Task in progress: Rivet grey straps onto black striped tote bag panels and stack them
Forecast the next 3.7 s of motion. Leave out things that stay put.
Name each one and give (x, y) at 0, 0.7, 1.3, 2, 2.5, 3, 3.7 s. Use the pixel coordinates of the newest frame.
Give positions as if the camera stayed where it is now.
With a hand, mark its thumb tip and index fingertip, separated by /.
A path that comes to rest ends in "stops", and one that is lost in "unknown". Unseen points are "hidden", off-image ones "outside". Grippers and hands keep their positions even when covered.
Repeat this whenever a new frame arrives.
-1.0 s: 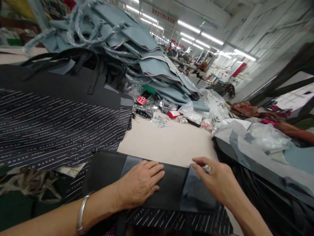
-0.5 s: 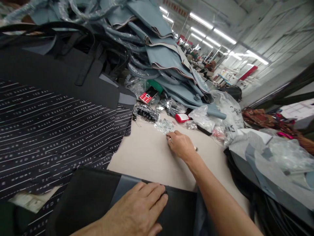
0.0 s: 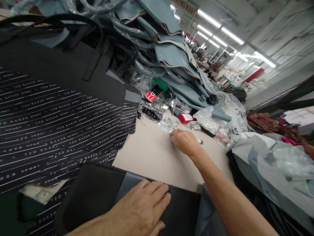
black striped tote bag panel: (132, 210) (146, 217) (146, 218) (145, 215) (142, 222) (153, 210) (156, 211)
white-handled hand tool: (200, 142) (191, 201) (182, 198) (203, 201) (193, 192) (192, 210) (166, 208)
small metal washer: (171, 134) (174, 193) (170, 191) (171, 192) (170, 194) (169, 193) hidden
left hand: (168, 223)/(172, 197) (164, 222)/(170, 202) (163, 224)/(171, 201) (164, 220)/(172, 202) (165, 221)/(171, 202) (163, 223)/(167, 209) (162, 219)/(167, 210)
right hand: (175, 136)/(174, 136) (180, 193)/(177, 199) (175, 192)/(174, 195) (236, 180)/(228, 184) (220, 170)/(214, 175) (181, 188)/(172, 201) (152, 190)/(148, 202)

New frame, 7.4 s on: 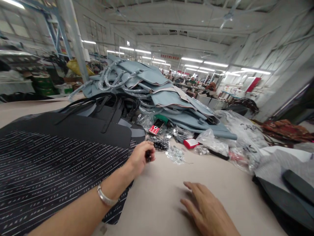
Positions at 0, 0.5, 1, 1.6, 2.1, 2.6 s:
white-handled hand tool: (200, 225) (193, 210) (193, 210) (193, 210) hidden hidden
small black metal fitting: (148, 155) (148, 167) (150, 166) (149, 165) (150, 165) (149, 160)
left hand: (154, 145)/(153, 144) (157, 152)/(158, 148) (155, 150)/(153, 144) (155, 149)/(152, 144) (157, 151)/(157, 145) (156, 149)/(157, 143)
right hand: (185, 197)/(183, 184) (163, 150)/(167, 139) (167, 150)/(167, 143) (172, 150)/(173, 144) (163, 150)/(165, 140) (165, 142)/(167, 136)

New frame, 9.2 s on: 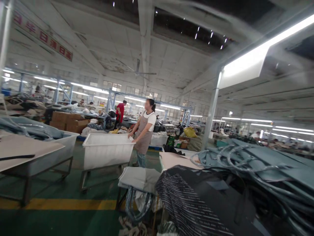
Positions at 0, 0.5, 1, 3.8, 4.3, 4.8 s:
black striped tote bag panel: (201, 200) (201, 200) (201, 200) outside hidden hidden

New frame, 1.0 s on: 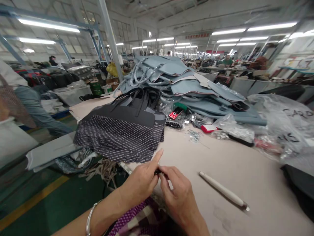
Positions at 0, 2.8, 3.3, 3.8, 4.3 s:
black striped tote bag panel: (118, 131) (125, 136) (173, 183) (171, 210) (171, 216)
left hand: (154, 174)/(161, 150) (125, 109)/(124, 108) (161, 141)/(158, 140) (164, 165)/(164, 162) (160, 171)/(166, 173)
right hand: (165, 178)/(157, 170) (195, 157)/(198, 159) (286, 188)/(299, 187) (177, 190)/(175, 189) (173, 189)/(168, 189)

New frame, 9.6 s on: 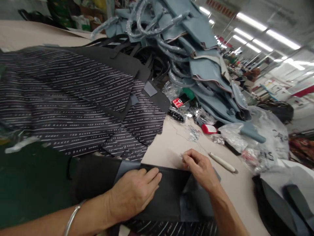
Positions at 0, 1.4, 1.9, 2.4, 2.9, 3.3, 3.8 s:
black striped tote bag panel: (155, 197) (150, 201) (156, 198) (155, 201) (151, 199) (153, 202) (150, 202)
white-handled hand tool: (223, 163) (223, 163) (236, 160) (185, 172) (178, 170) (177, 174) (162, 162)
small metal washer: (182, 156) (161, 172) (160, 171) (160, 172) (159, 171) hidden hidden
left hand: (155, 185)/(161, 177) (154, 187)/(162, 176) (153, 185)/(161, 177) (154, 186)/(160, 179) (154, 188)/(160, 178) (154, 189)/(156, 183) (152, 189)/(155, 182)
right hand: (186, 155)/(184, 162) (175, 164)/(178, 170) (232, 159)/(231, 156) (206, 155)/(199, 173) (191, 150)/(193, 168) (162, 165)/(170, 184) (146, 152)/(156, 172)

